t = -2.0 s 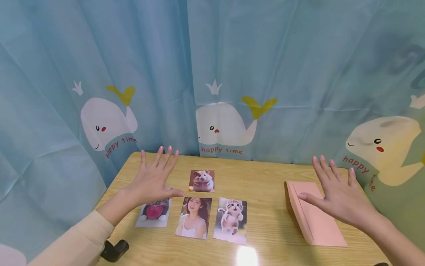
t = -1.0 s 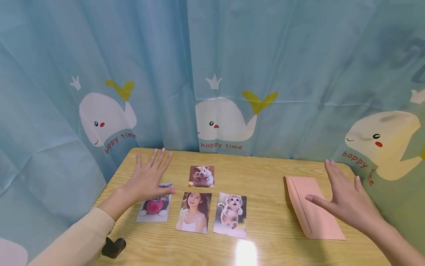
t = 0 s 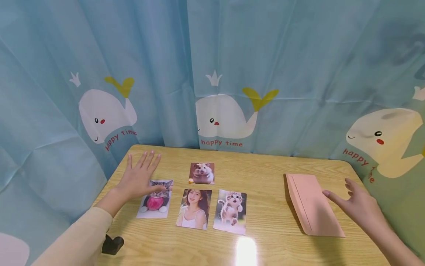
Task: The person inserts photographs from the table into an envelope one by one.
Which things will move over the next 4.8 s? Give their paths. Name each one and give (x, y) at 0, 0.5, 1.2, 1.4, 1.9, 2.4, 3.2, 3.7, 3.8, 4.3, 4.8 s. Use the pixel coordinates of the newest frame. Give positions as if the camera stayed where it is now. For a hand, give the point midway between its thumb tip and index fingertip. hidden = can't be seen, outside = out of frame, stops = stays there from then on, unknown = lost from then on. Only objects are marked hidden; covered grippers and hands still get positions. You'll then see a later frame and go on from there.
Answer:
pink envelope: (313, 205) (313, 205) (313, 205) (313, 205) (313, 205) (313, 205) (314, 200) (315, 198) (315, 198) (315, 197) (313, 194)
right hand: (339, 184) (335, 198) (326, 212) (324, 217) (322, 224) (310, 233) (308, 224) (312, 222) stops

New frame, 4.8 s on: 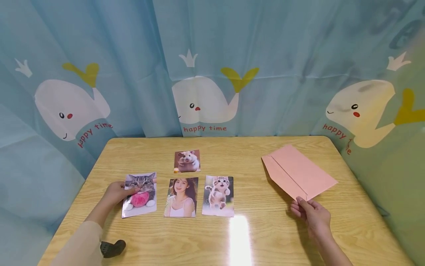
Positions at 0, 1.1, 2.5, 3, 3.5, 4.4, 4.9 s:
pink envelope: (297, 173) (288, 173) (272, 172) (275, 170) (275, 170) (276, 171) (280, 172)
photo of tabby cat with pink ball: (139, 194) (152, 197) (223, 184) (240, 181) (240, 181) (246, 176) (253, 176)
left hand: (133, 191) (145, 190) (215, 175) (232, 175) (234, 175) (239, 172) (245, 174)
right hand: (299, 199) (291, 197) (267, 211) stops

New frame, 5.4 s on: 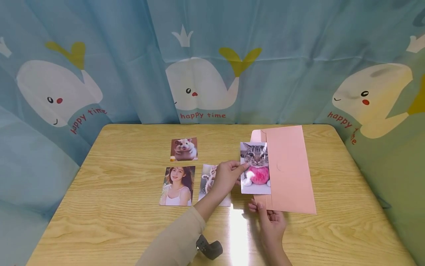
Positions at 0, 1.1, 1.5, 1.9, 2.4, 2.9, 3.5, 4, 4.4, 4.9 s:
pink envelope: (284, 169) (280, 169) (279, 168) (279, 169) (277, 166) (276, 167) (276, 169) (279, 173) (278, 168) (276, 167)
photo of tabby cat with pink ball: (255, 168) (260, 170) (260, 172) (260, 172) (258, 172) (260, 171) stops
left hand: (248, 166) (256, 168) (257, 172) (258, 173) (256, 187) (262, 185) (263, 181) (266, 183) (254, 174) (243, 170)

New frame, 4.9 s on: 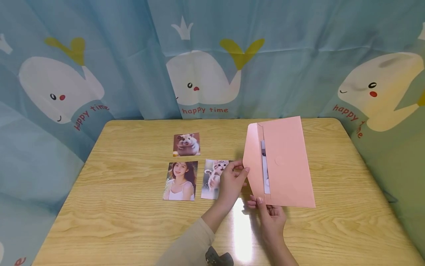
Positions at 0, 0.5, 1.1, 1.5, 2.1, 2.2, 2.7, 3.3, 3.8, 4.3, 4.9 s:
left hand: (246, 165) (244, 165) (243, 166) (228, 165) (193, 170) (187, 170) (167, 172) (164, 177) (172, 186) (172, 191) (171, 196)
right hand: (257, 198) (259, 199) (261, 196) (264, 194) (267, 193) stops

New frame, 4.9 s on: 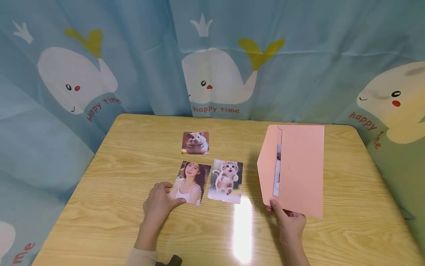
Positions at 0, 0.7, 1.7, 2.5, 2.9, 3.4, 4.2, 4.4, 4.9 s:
photo of woman in white top: (191, 183) (193, 180) (193, 183) (193, 178) (186, 182) (192, 183) (218, 180) (225, 180) (239, 179)
left hand: (177, 194) (178, 175) (188, 169) (182, 169) (176, 173) (182, 173) (201, 175) (208, 176) (222, 174)

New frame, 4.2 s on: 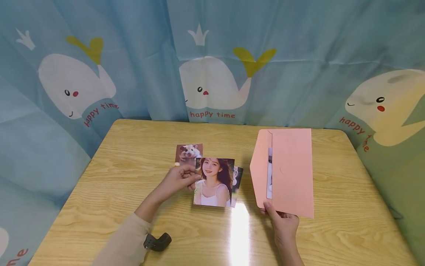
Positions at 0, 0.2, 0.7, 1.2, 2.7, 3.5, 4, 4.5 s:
photo of tabby cat with pink ball: (270, 173) (270, 173) (268, 173) (268, 173) (267, 170) (267, 195) (265, 196) (264, 197)
photo of woman in white top: (214, 182) (220, 182) (234, 180) (242, 173) (246, 168) (251, 170) stops
left hand: (198, 178) (205, 178) (218, 176) (226, 172) (231, 168) (239, 171) (239, 168) (238, 167)

